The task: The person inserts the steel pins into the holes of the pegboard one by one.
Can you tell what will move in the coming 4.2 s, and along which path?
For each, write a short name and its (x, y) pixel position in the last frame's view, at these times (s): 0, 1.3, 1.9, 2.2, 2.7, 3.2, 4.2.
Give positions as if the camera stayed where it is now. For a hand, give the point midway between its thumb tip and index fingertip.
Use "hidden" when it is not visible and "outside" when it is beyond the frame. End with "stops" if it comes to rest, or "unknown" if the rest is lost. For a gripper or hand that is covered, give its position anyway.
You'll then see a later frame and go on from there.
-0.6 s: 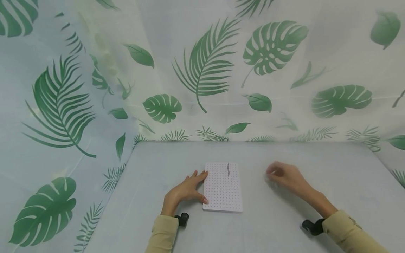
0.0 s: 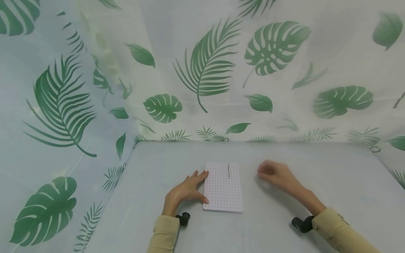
thin steel pin: (258, 176) (237, 173) (230, 176) stops
right hand: (265, 173) (245, 172) (239, 174) (237, 176) (237, 177) (245, 172) (271, 171)

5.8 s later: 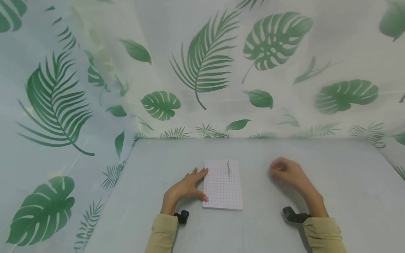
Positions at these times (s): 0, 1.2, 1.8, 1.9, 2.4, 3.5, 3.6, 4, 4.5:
thin steel pin: (270, 174) (265, 171) (253, 173) (250, 173) (240, 175) (231, 179) stops
right hand: (277, 170) (274, 170) (262, 171) (259, 171) (249, 172) (238, 177) (238, 178) (238, 179) (258, 172)

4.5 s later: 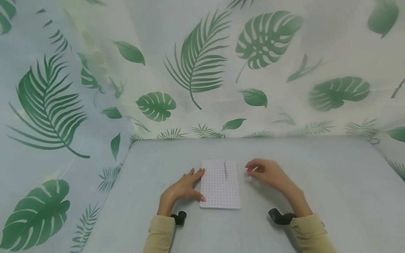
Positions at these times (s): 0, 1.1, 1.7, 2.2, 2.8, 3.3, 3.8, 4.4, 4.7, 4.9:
thin steel pin: hidden hidden hidden (272, 174) (269, 172) (264, 172) (251, 171) (240, 169) (235, 169) (233, 168)
right hand: (254, 171) (275, 167) (277, 173) (278, 173) (276, 169) (270, 170) (259, 169) (248, 166) (243, 166) (241, 165)

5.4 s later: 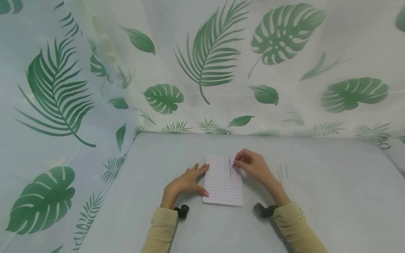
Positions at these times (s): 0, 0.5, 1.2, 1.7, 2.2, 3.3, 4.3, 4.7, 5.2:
thin steel pin: (279, 175) (279, 175) hidden hidden hidden (281, 175) (278, 172) (273, 172) (267, 170)
right hand: (242, 161) (241, 163) (257, 164) (274, 161) (283, 168) (286, 174) (285, 171) (282, 170) (276, 169)

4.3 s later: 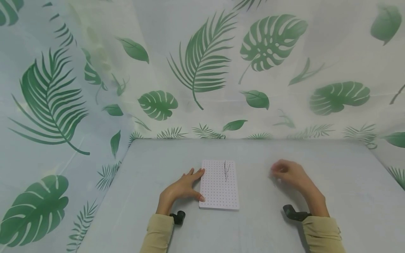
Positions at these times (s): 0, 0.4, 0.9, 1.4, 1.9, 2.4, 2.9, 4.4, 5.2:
thin steel pin: (271, 174) (267, 174) (261, 172) (253, 171) (247, 170) (237, 172) (229, 173) stops
right hand: (278, 172) (276, 172) (270, 171) (262, 169) (256, 168) (246, 168) (238, 168) (251, 170) (273, 169)

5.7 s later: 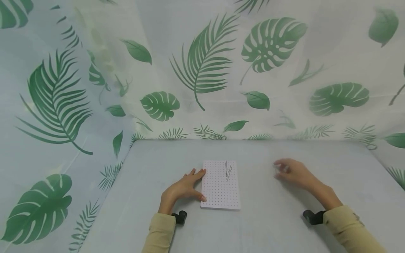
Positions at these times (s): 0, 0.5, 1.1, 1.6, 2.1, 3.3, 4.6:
thin steel pin: hidden (277, 172) (277, 172) (277, 173) (273, 172) (261, 171) (242, 171)
right hand: (281, 170) (282, 173) (283, 171) (285, 170) (280, 169) (268, 169) (248, 169)

